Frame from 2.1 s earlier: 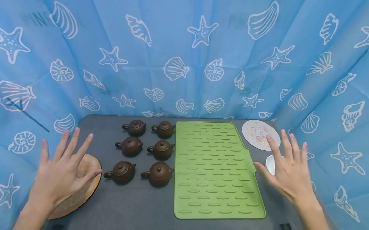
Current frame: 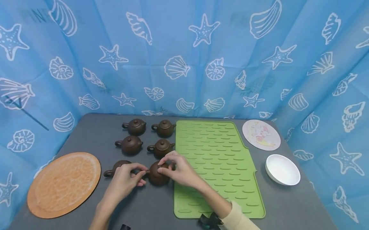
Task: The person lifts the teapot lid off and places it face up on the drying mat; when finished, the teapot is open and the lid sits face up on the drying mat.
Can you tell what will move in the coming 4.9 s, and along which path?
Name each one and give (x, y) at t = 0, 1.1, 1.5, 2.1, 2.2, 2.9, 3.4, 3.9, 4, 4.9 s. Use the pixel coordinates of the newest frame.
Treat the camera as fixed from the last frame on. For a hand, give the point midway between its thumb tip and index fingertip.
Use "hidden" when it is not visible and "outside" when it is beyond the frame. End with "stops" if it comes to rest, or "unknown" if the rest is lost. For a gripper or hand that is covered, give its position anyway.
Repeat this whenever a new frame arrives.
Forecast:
brown clay teapot lid: (159, 169) (185, 162) (186, 165) stops
brown clay teapot lid: (163, 144) (163, 144) (163, 144) (163, 144) (163, 144) (163, 144) (163, 144) (162, 145) (161, 145) (188, 145)
left hand: (151, 171) (150, 172) (150, 172) (150, 171) (150, 170) (153, 156) (154, 145) stops
right hand: (162, 168) (187, 164) (190, 164) (189, 167) (188, 167) (179, 151) (165, 144) (165, 144) (164, 144) (192, 142)

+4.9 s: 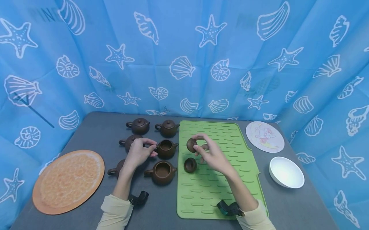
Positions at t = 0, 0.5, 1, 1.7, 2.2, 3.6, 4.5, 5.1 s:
brown clay teapot lid: (192, 145) (201, 148) (206, 158) (207, 166) stops
brown clay teapot lid: (168, 124) (168, 124) (168, 124) (168, 124) (168, 124) (168, 124) (174, 127) (200, 141)
left hand: (159, 144) (159, 144) (159, 145) (159, 144) (159, 144) (163, 124) stops
right hand: (196, 143) (203, 145) (210, 158) (210, 168) (211, 159) (171, 122) (179, 125) (204, 136)

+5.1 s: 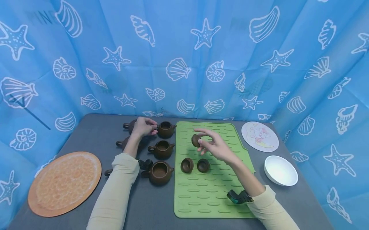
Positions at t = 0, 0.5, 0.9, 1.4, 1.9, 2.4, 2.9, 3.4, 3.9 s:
brown clay teapot lid: (196, 141) (214, 153) (220, 165) stops
left hand: (160, 125) (160, 125) (160, 125) (160, 125) (160, 125) (156, 123) (136, 119) (125, 122) (127, 124)
right hand: (200, 136) (216, 154) (223, 165) (222, 167) (221, 166) (220, 157) (207, 152) (184, 147) (160, 131)

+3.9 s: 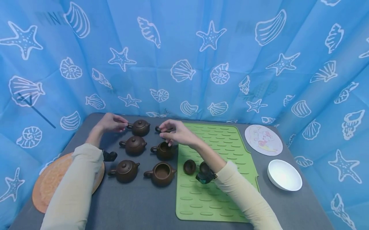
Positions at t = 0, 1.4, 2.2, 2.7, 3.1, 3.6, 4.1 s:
small brown clay teapot lid: (140, 123) (140, 124) (148, 121) (171, 129) (185, 140) (190, 144) (189, 150)
right hand: (163, 132) (143, 124) (153, 120) (176, 128) (187, 138) (193, 144) (191, 150)

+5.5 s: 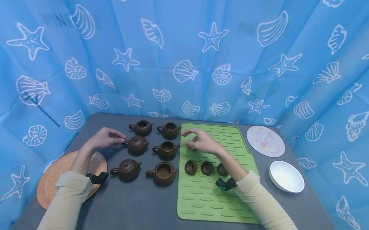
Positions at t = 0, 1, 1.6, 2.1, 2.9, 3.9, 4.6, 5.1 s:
brown clay teapot lid: (137, 141) (136, 141) (135, 142) (142, 139) (190, 137) (208, 149) stops
right hand: (185, 140) (142, 139) (138, 139) (146, 137) (194, 134) (212, 148) (209, 149) (210, 145)

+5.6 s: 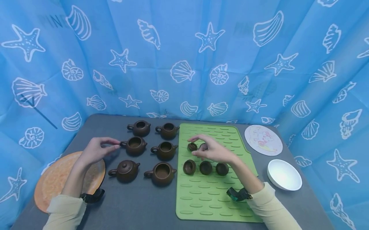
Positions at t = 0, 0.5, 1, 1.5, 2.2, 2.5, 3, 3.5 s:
brown clay teapot lid: (126, 167) (126, 167) (126, 167) (125, 167) (125, 169) (139, 164) (176, 155) (210, 143)
left hand: (123, 145) (118, 157) (115, 170) stops
right hand: (194, 148) (165, 157) (134, 162) (127, 165) (129, 168) (145, 163) (179, 152) (212, 142)

